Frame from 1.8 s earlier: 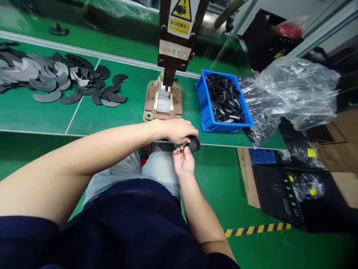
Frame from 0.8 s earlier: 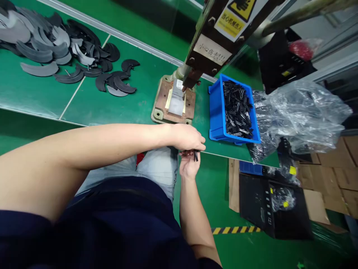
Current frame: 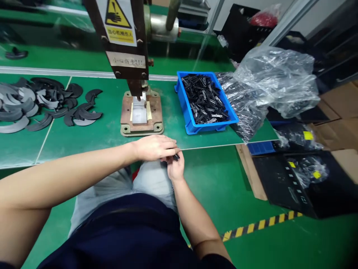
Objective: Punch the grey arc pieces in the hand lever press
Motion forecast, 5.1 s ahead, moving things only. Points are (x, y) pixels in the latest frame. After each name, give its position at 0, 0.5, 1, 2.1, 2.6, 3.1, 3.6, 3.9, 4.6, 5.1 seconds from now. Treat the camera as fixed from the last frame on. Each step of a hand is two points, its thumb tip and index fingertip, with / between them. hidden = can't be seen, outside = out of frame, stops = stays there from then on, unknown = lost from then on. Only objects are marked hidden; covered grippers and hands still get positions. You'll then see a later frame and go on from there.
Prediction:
assembled dark arc pieces with clip: (176, 155) (175, 151) (173, 150) (156, 152) (158, 161) (137, 166) (127, 166) (122, 169) (119, 175) (117, 184)
left hand: (171, 155)/(179, 154) (172, 149)/(175, 149) (171, 156)/(178, 147) (163, 159)/(163, 158) (161, 168)/(166, 162) (148, 161)/(153, 164) (145, 162)/(151, 162) (143, 168)/(147, 168) (139, 171)/(142, 174) (137, 185)/(138, 184)
right hand: (171, 152)/(172, 150) (176, 150)/(170, 153) (176, 152)/(170, 155) (174, 155)/(170, 160) (172, 156)/(171, 159) (161, 165)/(158, 160) (158, 167)/(153, 161) (158, 172)/(153, 166) (153, 178)/(149, 170) (151, 185)/(149, 179)

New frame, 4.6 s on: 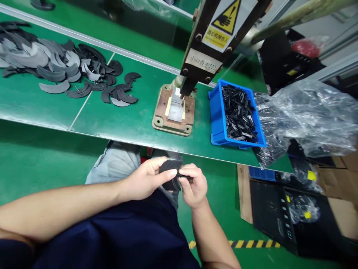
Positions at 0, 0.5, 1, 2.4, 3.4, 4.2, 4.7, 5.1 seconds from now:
assembled dark arc pieces with clip: (172, 175) (170, 184) (170, 179) outside stops
black plastic clip strip: hidden hidden hidden hidden (251, 118) (178, 132) (175, 134) (175, 135)
left hand: (178, 172)/(175, 174) (174, 185)/(170, 183) (174, 174)/(173, 174) (131, 47)/(133, 42) (133, 107)/(134, 102) (172, 136)/(178, 128) (169, 138)/(173, 131) (168, 138)/(173, 132)
right hand: (180, 180)/(180, 172) (179, 186)/(178, 180) (178, 183)/(178, 171) (210, 137)/(208, 135) (246, 116)/(250, 119) (185, 138)/(182, 130) (181, 139)/(178, 133) (180, 140)/(177, 132)

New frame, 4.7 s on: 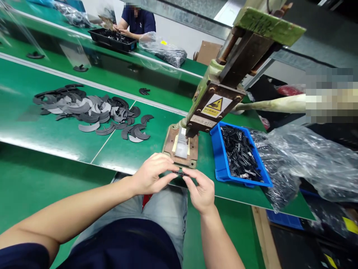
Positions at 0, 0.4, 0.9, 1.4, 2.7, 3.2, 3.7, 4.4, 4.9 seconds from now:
black plastic clip strip: (180, 173) (179, 173) (179, 174) (182, 175) (188, 139) (184, 139) stops
grey arc piece: hidden hidden hidden hidden hidden hidden (149, 118) (170, 134) (166, 148)
left hand: (174, 176)/(179, 171) (173, 177)/(178, 171) (174, 178)/(178, 171) (181, 168)/(177, 168) (178, 142)/(185, 143) (161, 120)/(161, 115) (149, 118)/(150, 117) (172, 139)/(169, 138) (166, 148)/(165, 151)
right hand: (185, 178)/(182, 171) (184, 178)/(181, 171) (184, 178)/(181, 171) (175, 178)/(176, 172) (190, 142)/(188, 141) (198, 142)/(196, 141) (199, 142)/(197, 141) (197, 144)/(195, 142) (190, 145)/(191, 144)

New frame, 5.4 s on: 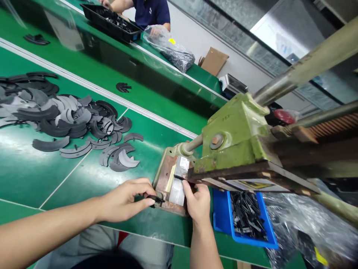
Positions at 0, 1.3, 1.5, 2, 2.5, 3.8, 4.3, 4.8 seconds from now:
black plastic clip strip: (180, 178) (176, 196) (169, 208) (165, 212) (174, 195) (179, 175) stops
grey arc piece: (155, 199) (143, 197) (136, 225) outside (154, 241) (149, 197) (141, 211) (134, 214)
left hand: (152, 199)/(154, 202) (153, 188)/(149, 184) (162, 207)/(152, 203) (164, 229)/(156, 214) (166, 206)/(171, 200) (163, 177)/(158, 173) (150, 182)/(153, 177) (148, 187)/(143, 175)
right hand: (184, 180)/(184, 179) (183, 203)/(180, 198) (174, 221)/(170, 214) (161, 230)/(169, 210) (175, 208)/(173, 201) outside unknown

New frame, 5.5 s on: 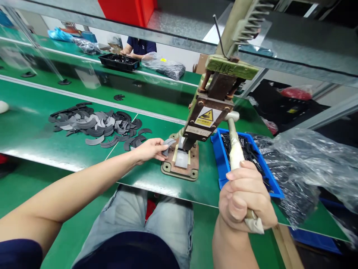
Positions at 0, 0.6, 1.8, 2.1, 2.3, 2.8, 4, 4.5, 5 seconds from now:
press lever handle: (238, 164) (239, 164) (238, 160) (238, 158) (238, 160) (237, 160) (237, 162) (238, 161) (310, 103)
grey arc piece: (168, 144) (180, 146) (182, 151) stops
grey arc piece: (145, 131) (145, 131) (145, 131) (148, 128) (150, 129) (159, 132) (175, 144) (175, 146) (175, 148)
left hand: (171, 146)/(165, 147) (186, 150)/(179, 148) (144, 132)/(145, 126) (146, 132)/(146, 129) (148, 134)/(146, 130) (153, 132)/(158, 131) (180, 148)/(175, 147) stops
right hand: (237, 195)/(232, 202) (237, 197)/(233, 202) (240, 195)/(235, 200) (239, 197)/(236, 199) (237, 194)/(235, 200) (240, 195)/(233, 201) (242, 197)/(233, 200) (245, 197)/(234, 202) outside

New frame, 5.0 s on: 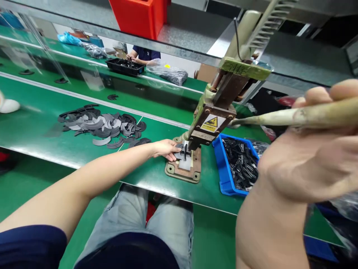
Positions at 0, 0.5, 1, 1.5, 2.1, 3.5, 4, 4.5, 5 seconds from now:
black plastic clip strip: (186, 153) (182, 171) (179, 174) (184, 182) (161, 113) (160, 118) stops
grey arc piece: (185, 152) (178, 171) (177, 169) (181, 182) (159, 113) (160, 117) stops
grey arc piece: (179, 151) (169, 167) (172, 172) (175, 186) (157, 114) (159, 117) stops
black plastic clip strip: hidden hidden hidden hidden hidden (251, 183) (251, 173) (189, 185) (176, 192)
left hand: (184, 151)/(180, 151) (177, 167)/(169, 167) (176, 172)/(168, 172) (182, 174)/(176, 170) (160, 118)/(159, 116) unknown
right hand: outside (178, 173)/(180, 166) (179, 181)/(178, 176) (184, 187)/(182, 181) (211, 183)/(211, 178) (261, 171)/(257, 168) (245, 171)/(247, 168) (194, 193)/(198, 179) (180, 198)/(184, 186)

